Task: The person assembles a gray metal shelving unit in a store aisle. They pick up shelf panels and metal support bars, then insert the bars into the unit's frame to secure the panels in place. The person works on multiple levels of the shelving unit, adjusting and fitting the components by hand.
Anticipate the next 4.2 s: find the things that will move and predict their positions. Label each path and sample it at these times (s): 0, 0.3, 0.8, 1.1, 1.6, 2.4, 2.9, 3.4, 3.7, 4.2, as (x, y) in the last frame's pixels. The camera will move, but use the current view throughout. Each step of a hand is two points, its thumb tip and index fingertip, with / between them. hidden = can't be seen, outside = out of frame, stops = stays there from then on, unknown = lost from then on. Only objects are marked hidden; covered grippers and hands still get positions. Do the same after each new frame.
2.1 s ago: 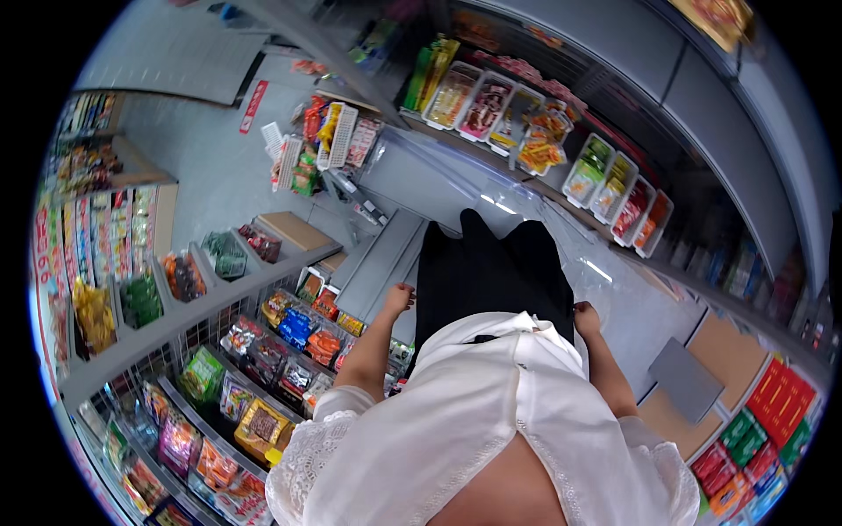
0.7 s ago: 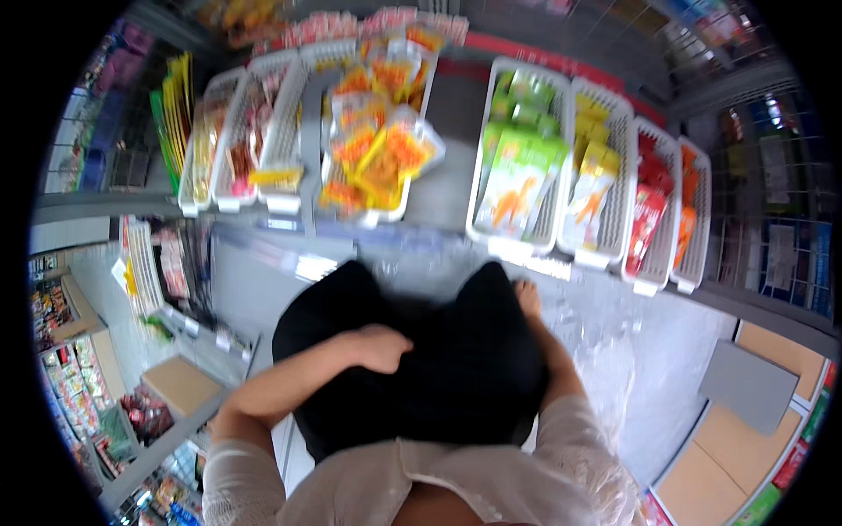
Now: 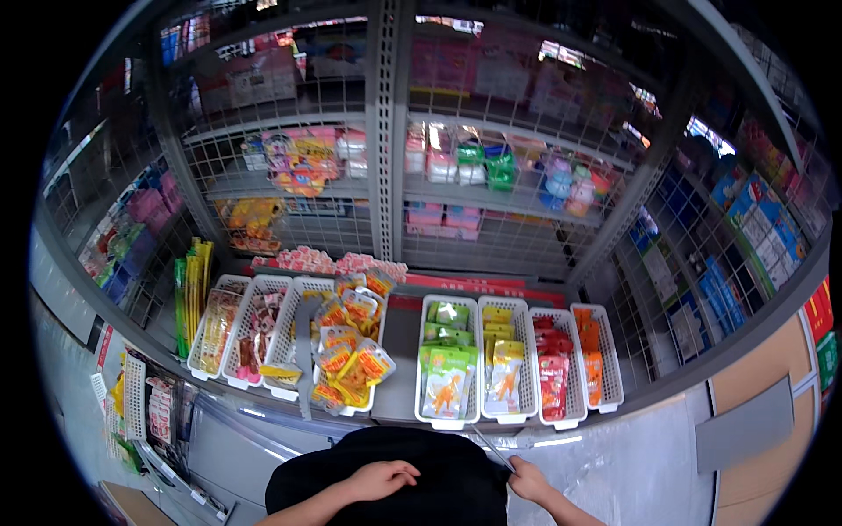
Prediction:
gray metal shelf bracket: (495, 451) (478, 508) (334, 425) (320, 370) (529, 321) (704, 158) (703, 152) (701, 158) (701, 160) (708, 176)
gray metal shelf bracket: (495, 451) (478, 508) (324, 420) (312, 370) (316, 381) (321, 473) stops
left hand: (406, 479)/(418, 475) (450, 456)/(479, 489) (308, 361)/(327, 368) (317, 363)/(361, 351) (335, 387)/(360, 387) (322, 482)/(333, 499) (326, 482)/(341, 497) (326, 482)/(343, 496) (329, 483)/(345, 495) (322, 476)/(340, 495)
right hand: (504, 474)/(505, 465) (447, 495)/(453, 480) (398, 463)/(386, 434) (356, 481)/(366, 452) (524, 417)/(521, 404) (700, 160)/(697, 159) (697, 156)/(695, 159) (693, 173)/(692, 174) (691, 180)/(691, 181) (702, 195)/(700, 193)

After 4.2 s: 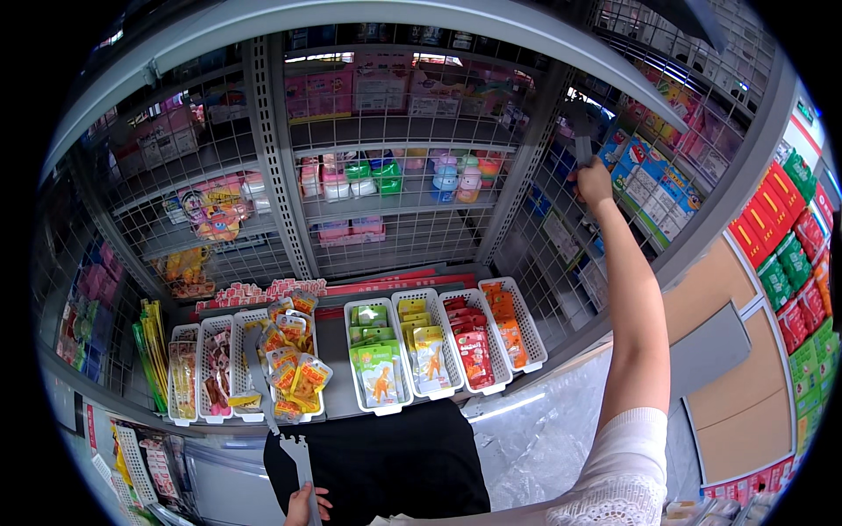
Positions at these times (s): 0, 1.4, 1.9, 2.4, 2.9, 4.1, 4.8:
gray metal shelf bracket: (583, 145) (608, 128) (609, 119) (607, 115) (593, 105) (590, 162) (590, 162)
gray metal shelf bracket: (305, 484) (307, 479) (307, 478) (307, 476) (302, 465) (293, 459) (193, 147)
left hand: (304, 483)/(325, 495) (310, 477)/(329, 488) (311, 476)/(329, 487) (312, 478)/(329, 489) (309, 478)/(326, 485) (282, 462)/(310, 470) (215, 99)/(208, 99)
right hand: (577, 165)/(576, 162) (616, 133)/(616, 140) (624, 127)/(623, 137) (624, 116)/(622, 115) (597, 80)/(601, 64) (475, 328)/(476, 311) (471, 364)/(478, 352)

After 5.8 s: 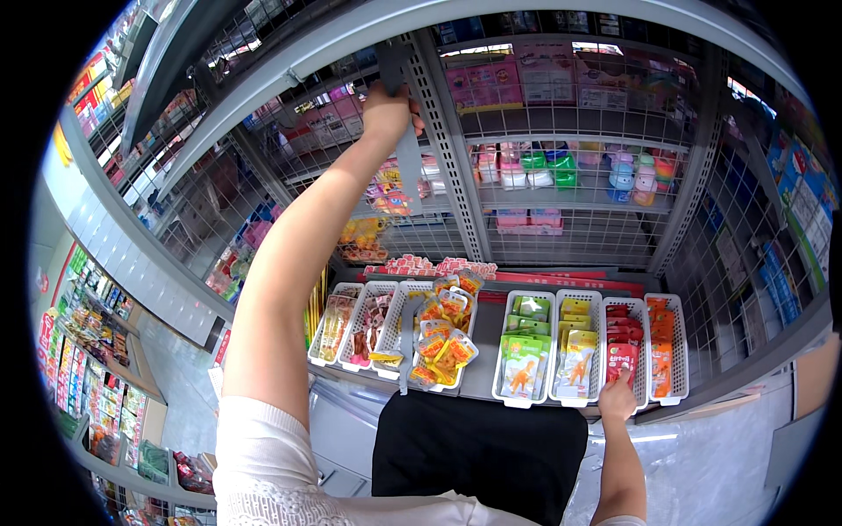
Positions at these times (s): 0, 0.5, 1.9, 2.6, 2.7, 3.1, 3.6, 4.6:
gray metal shelf bracket: (405, 131) (399, 145) (374, 154) (357, 131) (359, 128) (354, 111) (355, 110) (396, 146)
left hand: (408, 85)/(407, 94) (408, 108)/(405, 108) (408, 121)/(402, 126) (402, 107)/(395, 109) (402, 106)/(403, 98) (394, 97)/(389, 106) (387, 77)/(391, 94) (404, 105)/(416, 115)

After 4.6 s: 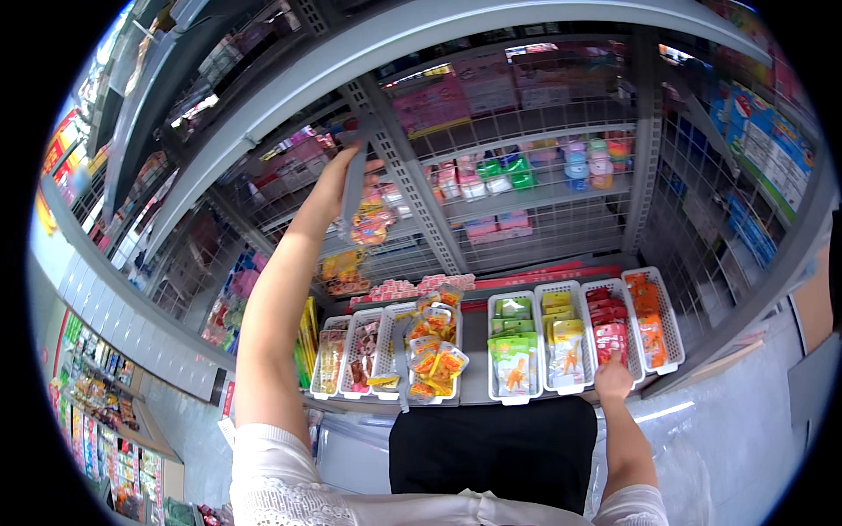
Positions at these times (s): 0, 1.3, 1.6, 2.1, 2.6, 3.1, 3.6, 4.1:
left hand: (355, 143)/(368, 149) (417, 512)/(423, 515) (441, 505)/(447, 508) (455, 501)/(461, 506) (454, 499)/(458, 506) (451, 510)/(451, 508) outside outside
right hand: (605, 365)/(617, 354) (629, 351)/(636, 334) (614, 407)/(608, 390) (608, 422)/(603, 408) (552, 430)/(540, 418) (550, 435)/(540, 425) (540, 433)/(532, 427) (528, 435)/(521, 429)

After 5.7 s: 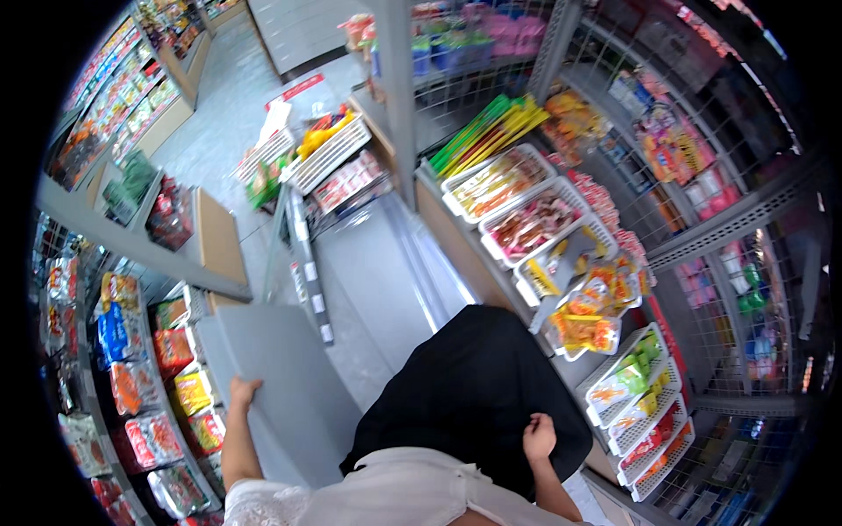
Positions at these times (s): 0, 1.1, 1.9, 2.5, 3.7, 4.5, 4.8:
gray shelf panel with two ribs: (287, 392) (309, 375) stops
gray metal shelf panel: (384, 283) (385, 292) (385, 289) (389, 288) (394, 286) (415, 243) (399, 249)
gray shelf panel with one rib: hidden hidden hidden hidden (390, 307) (367, 303) (345, 345)
left hand: (258, 381)/(254, 375) (398, 360)/(396, 367) (393, 358)/(389, 373) (386, 343)/(395, 354) (276, 224)/(289, 235) (383, 287)/(376, 259) (334, 347)/(334, 331)
right hand: (535, 425)/(535, 418) (541, 434)/(541, 427) (525, 382)/(524, 372) (440, 384)/(452, 380) (407, 271)/(422, 253) (420, 209)/(413, 181) (435, 213)/(437, 205)

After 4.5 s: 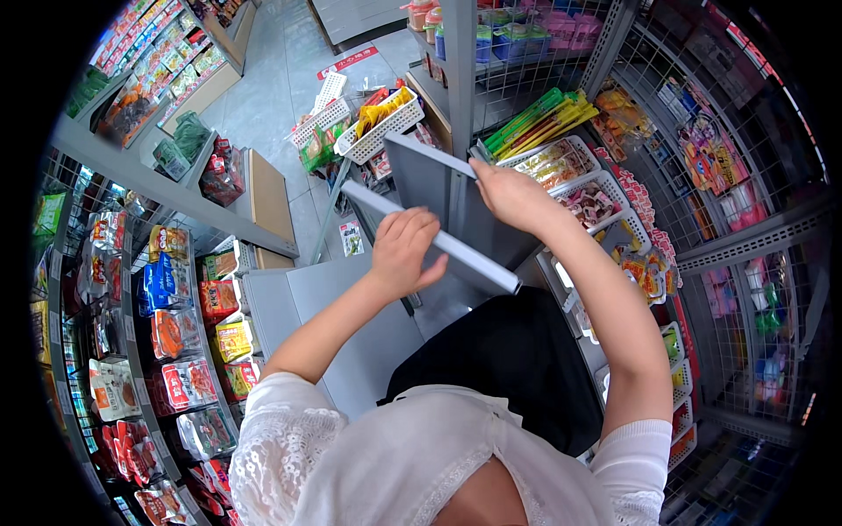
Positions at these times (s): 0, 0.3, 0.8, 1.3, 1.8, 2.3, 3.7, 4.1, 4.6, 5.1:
gray metal shelf panel: (467, 217) (453, 222) (483, 218) (497, 213) (429, 229) (428, 283) (600, 422) (611, 451) (659, 449) (701, 493)
gray shelf panel with one rib: (432, 263) (418, 293) (371, 346) (366, 331) (400, 319) (400, 319) (400, 319) (400, 319) hidden hidden
left hand: (441, 252)/(439, 227) (388, 302)/(391, 287) (294, 334)/(303, 327) (298, 360)/(303, 347) (338, 341)/(340, 337) (393, 226)/(377, 207) (471, 248)/(476, 276) (494, 274)/(510, 278) (541, 361)/(588, 305) (670, 358)/(700, 334)
right hand: (479, 187)/(474, 161) (491, 192)/(493, 184) (513, 182)/(518, 177) (538, 162)/(554, 159) (472, 223)/(472, 218) (595, 365)/(596, 349) (705, 490)/(704, 490) (686, 510)/(700, 510) outside/(621, 512) outside

